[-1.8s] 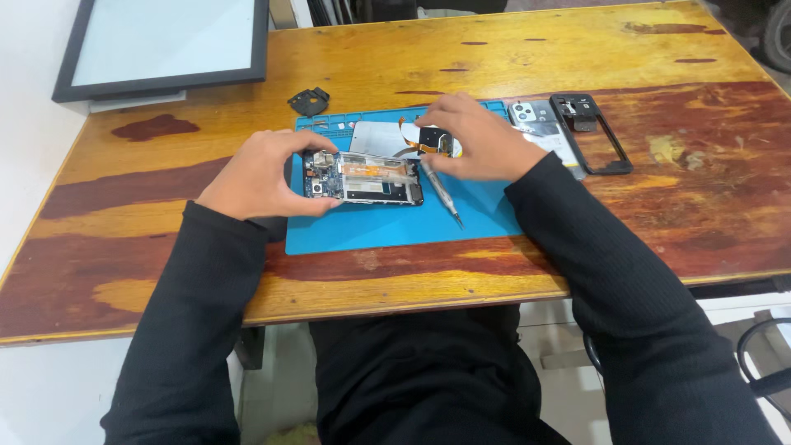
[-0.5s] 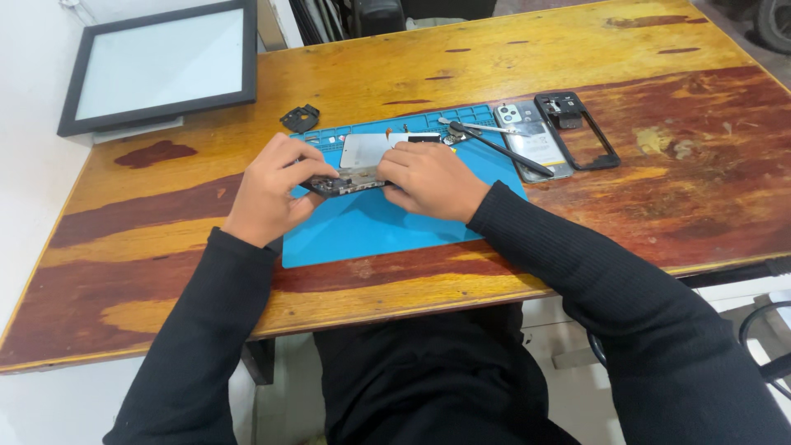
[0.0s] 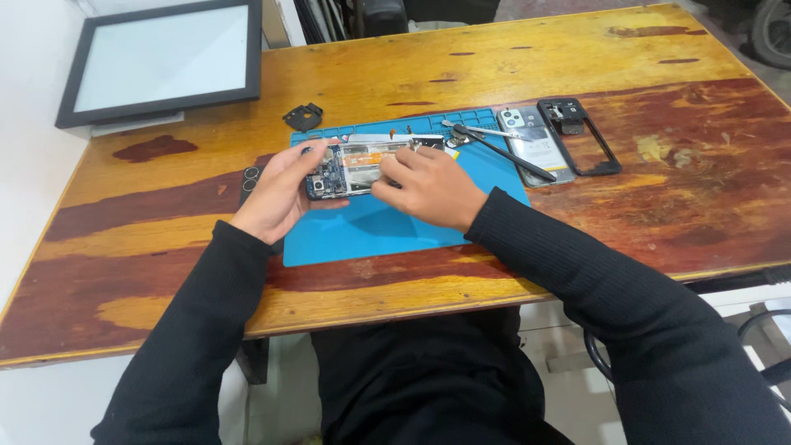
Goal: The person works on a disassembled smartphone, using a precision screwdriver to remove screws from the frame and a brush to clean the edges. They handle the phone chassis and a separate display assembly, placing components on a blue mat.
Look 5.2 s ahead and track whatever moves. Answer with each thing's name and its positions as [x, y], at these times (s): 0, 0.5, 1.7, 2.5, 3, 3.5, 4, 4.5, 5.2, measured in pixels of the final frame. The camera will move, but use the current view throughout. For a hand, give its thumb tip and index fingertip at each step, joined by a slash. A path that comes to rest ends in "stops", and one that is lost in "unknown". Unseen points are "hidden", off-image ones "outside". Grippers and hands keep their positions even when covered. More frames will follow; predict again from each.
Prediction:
open smartphone chassis: [366, 168] [353, 185] [350, 206] [363, 225] [365, 223] [364, 221] [340, 205] stops
left hand: [317, 146]/[342, 142] [318, 144]/[331, 150] [334, 160]/[342, 170] [338, 159]/[358, 178] [346, 164]/[357, 182] [356, 180]/[361, 180] [329, 165]/[325, 166] stops
right hand: [388, 189]/[388, 188] [398, 149]/[403, 149] [380, 193]/[372, 191] [367, 183]/[374, 197] [366, 179]/[377, 198] [375, 189]/[374, 193] [401, 212]/[390, 212] stops

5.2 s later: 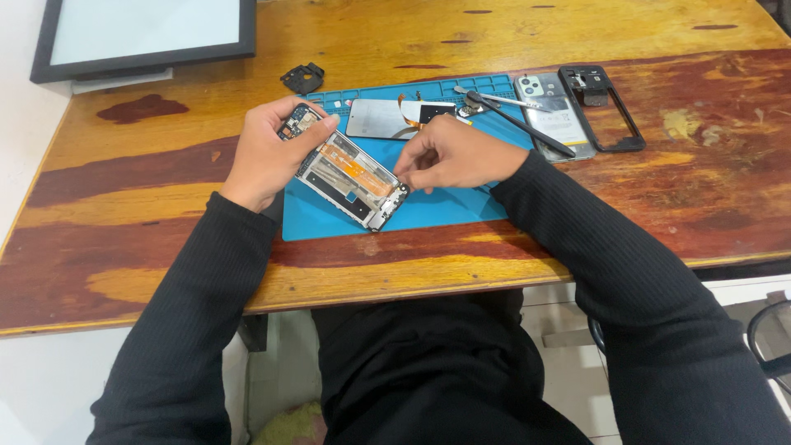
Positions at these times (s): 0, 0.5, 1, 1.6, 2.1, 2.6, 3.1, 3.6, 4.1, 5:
open smartphone chassis: [342, 169] [340, 168] [341, 167] [340, 168] [338, 171] [341, 170] [340, 170] [333, 142] [344, 125] [344, 114]
left hand: [332, 124]/[327, 125] [332, 123]/[327, 124] [332, 122]/[327, 124] [332, 122]/[326, 124] [328, 123]/[323, 126] [332, 124]/[327, 126] [333, 121]/[328, 122] [299, 93]/[305, 95] [290, 91]/[301, 83] [287, 82]/[307, 75]
right hand: [410, 181]/[399, 178] [406, 181]/[396, 183] [404, 180]/[394, 180] [407, 181]/[395, 181] [393, 179]/[395, 183] [389, 173]/[397, 182] [377, 161]/[384, 167] [383, 187]/[373, 126] [384, 189]/[385, 85] [387, 162]/[385, 68]

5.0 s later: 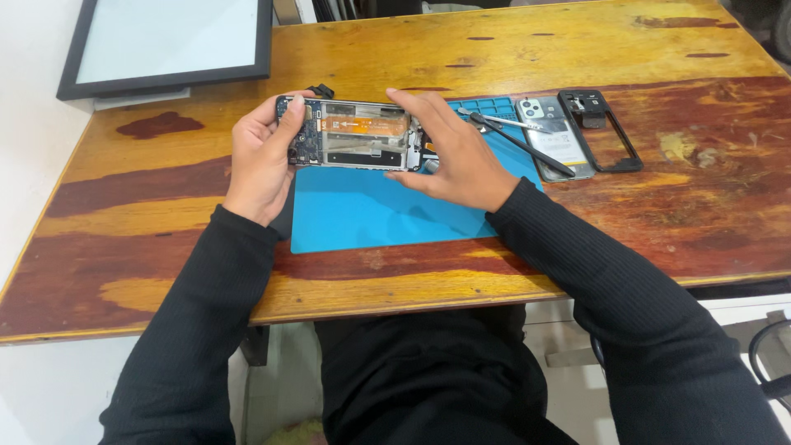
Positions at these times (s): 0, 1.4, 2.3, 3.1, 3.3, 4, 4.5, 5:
open smartphone chassis: [350, 133] [344, 123] [349, 126] [302, 136] [314, 171] [334, 169] [333, 172] [344, 181]
silver precision screwdriver: hidden [456, 182] [456, 182] [456, 182] [456, 182] [456, 182] [457, 177] [439, 126]
left hand: [297, 103]/[316, 96] [317, 151]/[300, 109] [341, 153]/[299, 101] [260, 111]/[293, 93] [284, 124]/[323, 121] [255, 123]/[317, 133] [313, 113]/[332, 122] [319, 116]/[357, 123]
right hand: [390, 179]/[390, 92] [457, 91]/[463, 93] [431, 136]/[438, 103] [451, 129]/[464, 123] [426, 148]/[444, 126] [440, 116]/[457, 118] [456, 184]/[460, 172] [440, 123]/[455, 121]

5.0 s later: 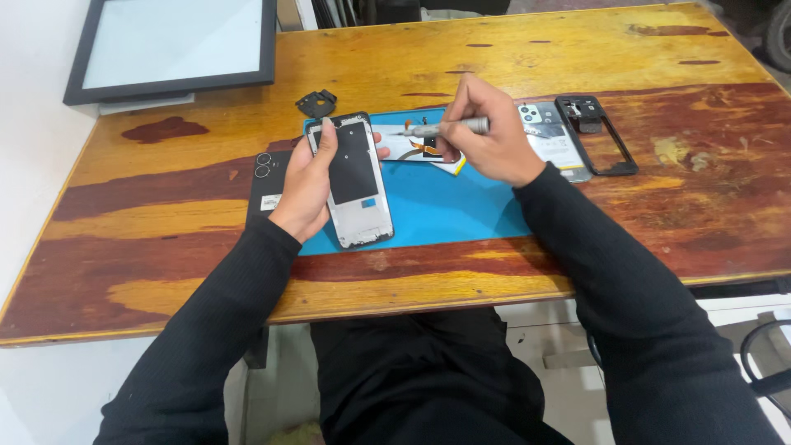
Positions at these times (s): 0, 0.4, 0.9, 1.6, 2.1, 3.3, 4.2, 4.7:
open smartphone chassis: [351, 182] [359, 193] [359, 193] [361, 197] [353, 193] [352, 193] [350, 194] [345, 191]
silver precision screwdriver: [442, 129] [392, 165] [386, 171] [391, 182] [388, 197] [381, 241] [372, 199] [374, 226]
left hand: [328, 120]/[363, 126] [299, 120]/[379, 142] [314, 125]/[369, 134] [322, 131]/[375, 141] [312, 127]/[375, 142] [309, 122]/[377, 141] [302, 127]/[371, 140] [301, 124]/[369, 139]
right hand: [443, 125]/[458, 124] [396, 177]/[373, 137] [387, 185]/[366, 144] [386, 187]/[366, 164] [384, 202]/[367, 190] [370, 256]/[354, 253] [370, 210]/[345, 193] [372, 241]/[347, 226]

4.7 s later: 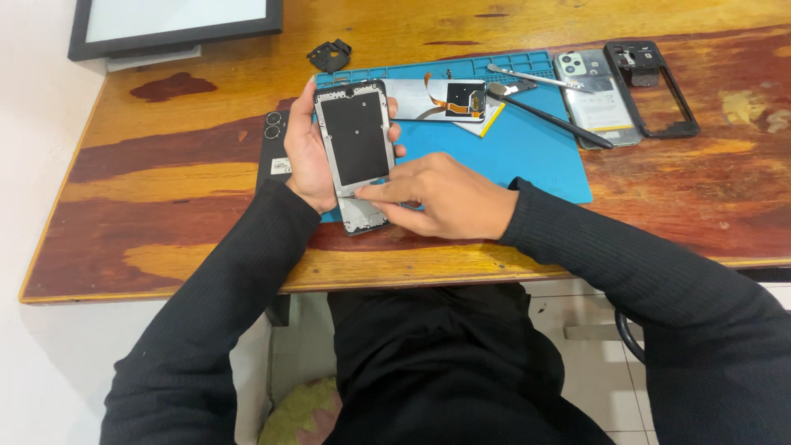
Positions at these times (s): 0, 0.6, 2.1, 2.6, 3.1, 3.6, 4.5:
silver precision screwdriver: [386, 198] [388, 191] [399, 171] [408, 155] [392, 164] [390, 167] [381, 168]
left hand: [307, 80]/[383, 96] [311, 83]/[388, 101] [292, 81]/[368, 88] [292, 77]/[370, 87] [292, 80]/[371, 89] stops
right hand: [386, 212]/[358, 196] [395, 201]/[367, 185] [395, 188]/[374, 171] [404, 176]/[387, 153] [384, 158]/[367, 165] [380, 163]/[365, 169] [360, 166]/[350, 185]

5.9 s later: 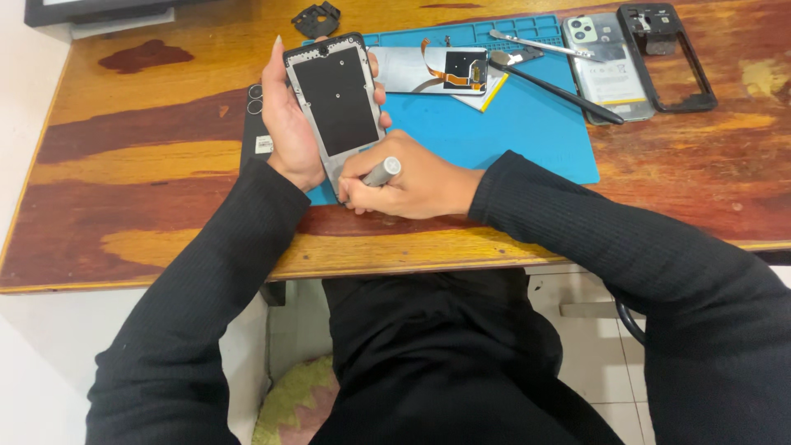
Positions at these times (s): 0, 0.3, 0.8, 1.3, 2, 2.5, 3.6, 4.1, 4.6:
silver precision screwdriver: [371, 182] [371, 183] [382, 179] [411, 165] [420, 164] [426, 158] [438, 151] [434, 151] [430, 156]
right hand: [351, 197]/[357, 204] [351, 196]/[363, 205] [369, 195]/[382, 203] [388, 175]/[388, 184] [397, 179]/[382, 185] [400, 174]/[391, 183] [411, 165]/[403, 173] [406, 167]/[395, 178] [403, 171]/[392, 180]

